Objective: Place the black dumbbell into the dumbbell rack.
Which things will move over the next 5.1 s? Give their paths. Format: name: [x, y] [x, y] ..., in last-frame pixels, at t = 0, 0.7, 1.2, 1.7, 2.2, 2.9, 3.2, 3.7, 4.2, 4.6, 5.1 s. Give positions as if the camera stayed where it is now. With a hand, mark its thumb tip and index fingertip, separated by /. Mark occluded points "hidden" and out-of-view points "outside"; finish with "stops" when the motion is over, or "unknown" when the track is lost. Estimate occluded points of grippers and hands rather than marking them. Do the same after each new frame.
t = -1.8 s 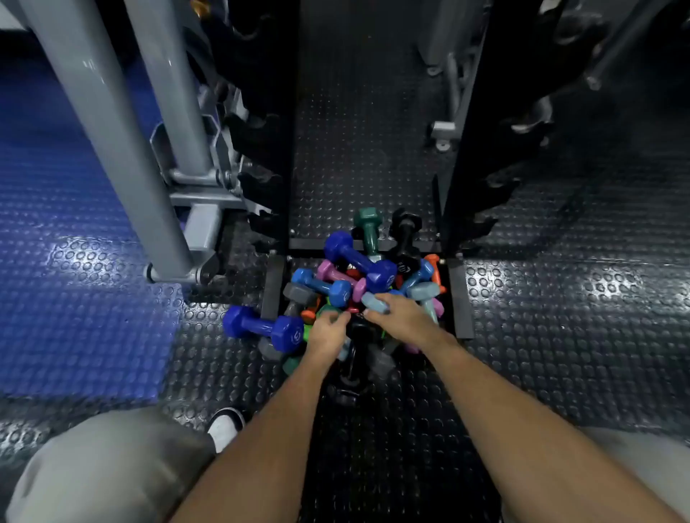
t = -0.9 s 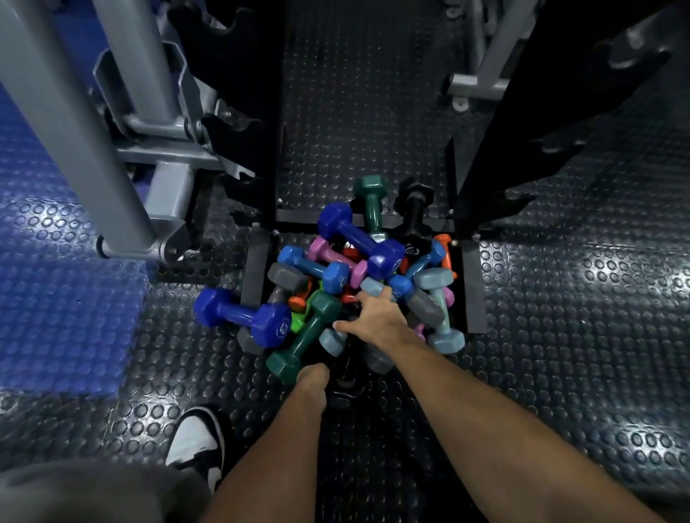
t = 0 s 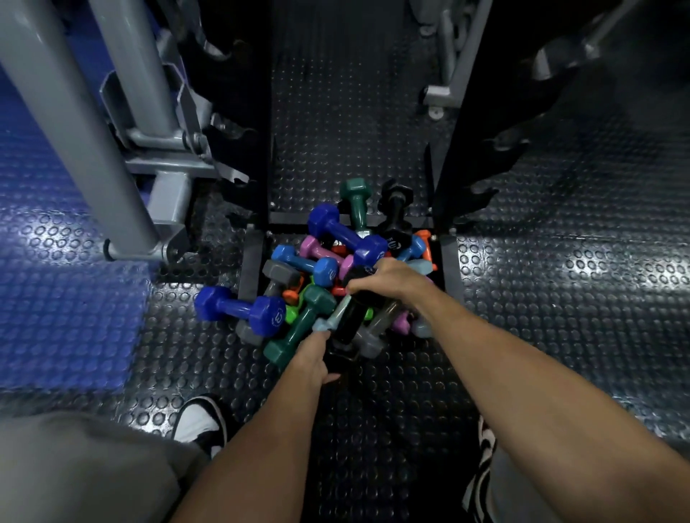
black dumbbell: [350, 320] [455, 238] [499, 238] [485, 222] [481, 210] [467, 217] [470, 219] [466, 229] stops
black dumbbell: [395, 215] [395, 215] [395, 215] [395, 215] [395, 215] [395, 215] [395, 215] [395, 215] [397, 211] [396, 209] [390, 192]
left hand: [333, 333]/[342, 338] [423, 228]/[407, 243] [488, 264]/[467, 250] [489, 249]/[476, 247] [492, 231]/[481, 240] [477, 226]/[466, 229] [476, 218]/[458, 230] [419, 201]/[418, 205] [403, 208]/[394, 210] [407, 208]/[399, 212] [399, 183]/[393, 186]
right hand: [346, 292]/[366, 290] [494, 210]/[511, 216] [547, 201]/[538, 218] [517, 184]/[510, 201] [504, 180]/[501, 179] [501, 167]/[473, 179] [511, 176]/[489, 181] [472, 255]/[469, 257] [383, 218]/[410, 226] [381, 224]/[407, 229] [386, 216]/[398, 215]

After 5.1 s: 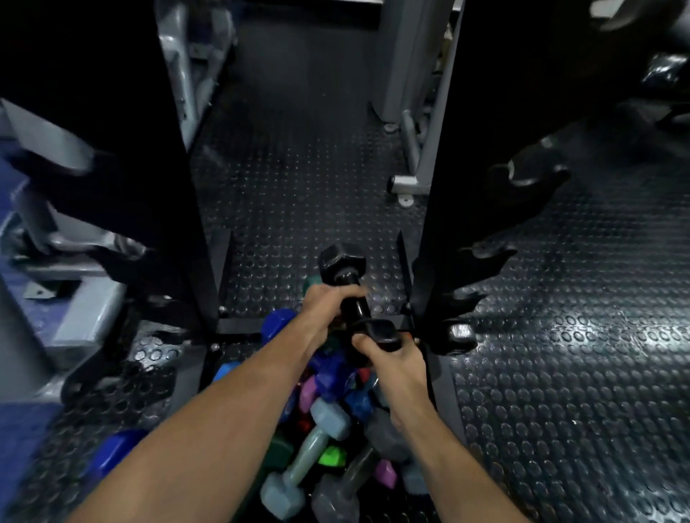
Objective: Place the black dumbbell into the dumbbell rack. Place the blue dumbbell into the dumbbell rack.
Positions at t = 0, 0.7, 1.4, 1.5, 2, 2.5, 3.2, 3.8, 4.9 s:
black dumbbell: [357, 301] [189, 448] [111, 364] [119, 353] [134, 317] [147, 308] [156, 319] [168, 343] [168, 343]
left hand: [367, 291]/[360, 294] [192, 401]/[192, 402] [89, 301]/[106, 322] [106, 295]/[118, 313] [118, 276]/[138, 278] [122, 257]/[148, 265] [143, 273]/[172, 279] [164, 364]/[161, 374] [299, 322]/[276, 315]
right hand: [351, 339]/[368, 332] outside/[235, 480] [105, 419]/[152, 390] [110, 404]/[153, 382] [133, 363]/[148, 357] [141, 342]/[151, 343] [160, 350]/[169, 351] [306, 382]/[311, 366] [310, 381]/[349, 348]

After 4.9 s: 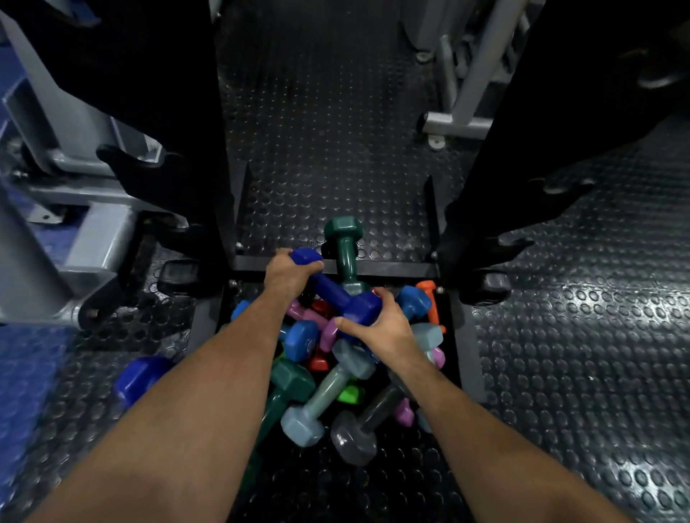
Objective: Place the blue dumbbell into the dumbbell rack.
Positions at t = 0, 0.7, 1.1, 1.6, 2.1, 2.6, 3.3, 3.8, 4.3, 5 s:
dark blue dumbbell: [333, 290] [338, 290] [383, 282] [511, 284] [564, 237] [542, 217] [500, 229] [510, 235] [499, 233] [499, 233]
left hand: [321, 262]/[295, 254] [318, 265]/[299, 265] [357, 256]/[335, 251] [505, 282]/[465, 274] [616, 299]/[569, 291] [607, 258]/[569, 276] [550, 252]/[532, 270] [536, 230]/[499, 255] [432, 248]/[401, 247] [171, 327]/[165, 339]
right hand: [334, 321]/[373, 291] [345, 328]/[379, 301] [410, 320]/[456, 283] [593, 283]/[604, 261] [634, 170]/[615, 184] [593, 156]/[575, 160] [567, 163]/[524, 171] [635, 188]/[595, 191] [530, 290]/[534, 289] [208, 374]/[234, 350]

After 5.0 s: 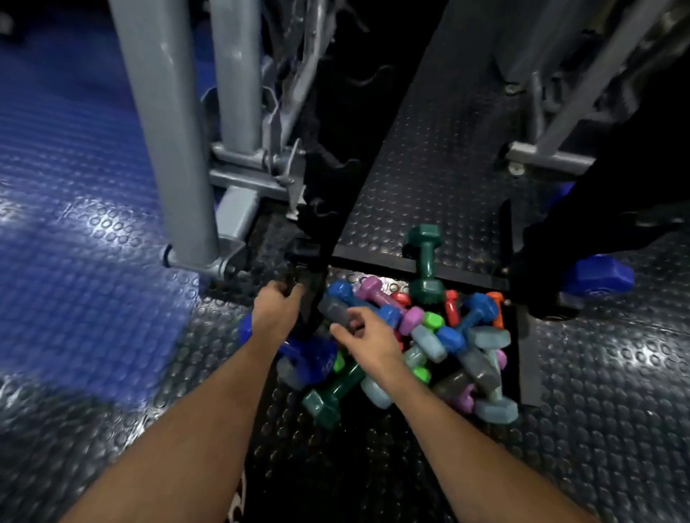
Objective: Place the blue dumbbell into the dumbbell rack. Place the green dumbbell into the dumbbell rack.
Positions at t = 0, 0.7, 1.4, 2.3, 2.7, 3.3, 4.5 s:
dark blue dumbbell: [289, 346] [288, 342] [284, 253] [311, 175] [319, 197] [322, 215] [322, 215]
left hand: [301, 287]/[290, 296] [276, 319]/[256, 324] [244, 215]/[240, 222] [297, 122]/[312, 129] [309, 128]/[320, 142] [272, 255]/[277, 255] [435, 241]/[429, 215]
right hand: [330, 326]/[344, 314] [291, 370]/[323, 336] [300, 272]/[316, 273] [308, 203]/[307, 212] [327, 212]/[316, 226] [382, 289]/[387, 291] [412, 285]/[445, 288]

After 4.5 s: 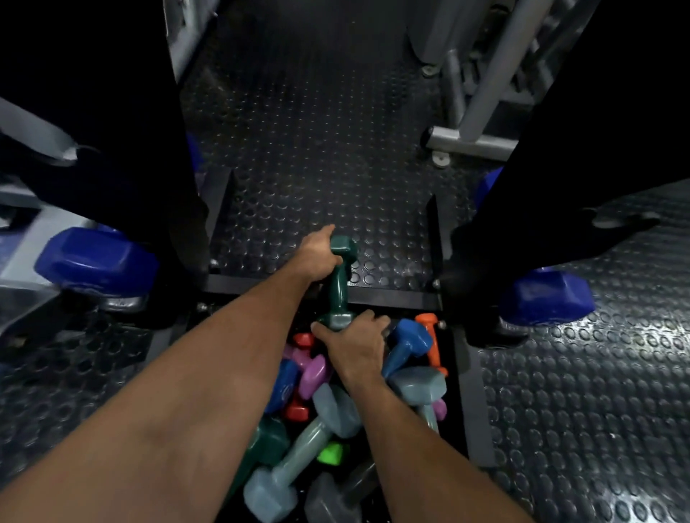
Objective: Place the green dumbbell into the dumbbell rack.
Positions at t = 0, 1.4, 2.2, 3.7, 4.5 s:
dark green dumbbell: [340, 285] [416, 328] [667, 316] [628, 175] [613, 227]
left hand: [341, 259]/[332, 224] [383, 306]/[353, 298] outside/[601, 372] outside/[656, 266] [634, 213]/[564, 276]
right hand: [313, 324]/[361, 320] [480, 353]/[519, 307] outside outside/[677, 66] outside

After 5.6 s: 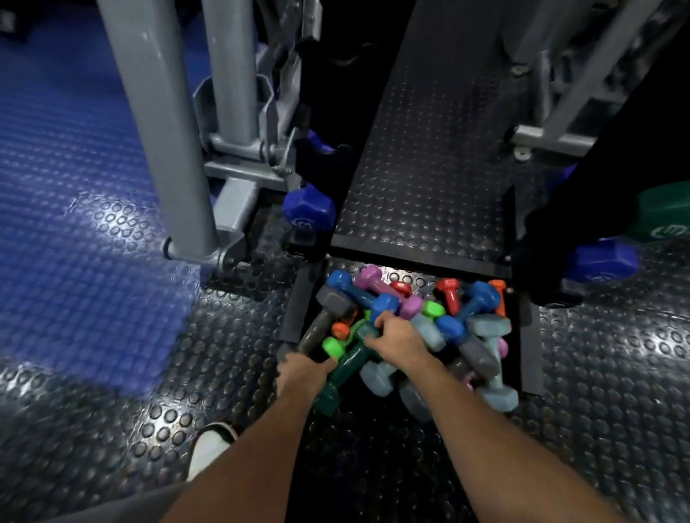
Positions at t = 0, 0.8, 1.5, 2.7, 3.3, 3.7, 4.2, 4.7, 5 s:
dark green dumbbell: [347, 366] [348, 365] [337, 343] [285, 124] [312, 105] [319, 112] [324, 131] [327, 150] [327, 150]
left hand: [338, 358]/[301, 366] [334, 379]/[330, 387] [311, 342]/[288, 347] [288, 69]/[273, 70] [274, 5]/[300, 34] [274, 1]/[303, 34] [301, 16]/[329, 56] [268, 94]/[288, 119] [262, 228]/[270, 241]
right hand: [366, 337]/[378, 330] [359, 343]/[387, 325] [364, 329]/[390, 327] [274, 152]/[277, 159] [305, 129]/[307, 145] [323, 130]/[308, 151] [331, 137]/[324, 164] [362, 199]/[365, 215] [415, 293]/[422, 305]

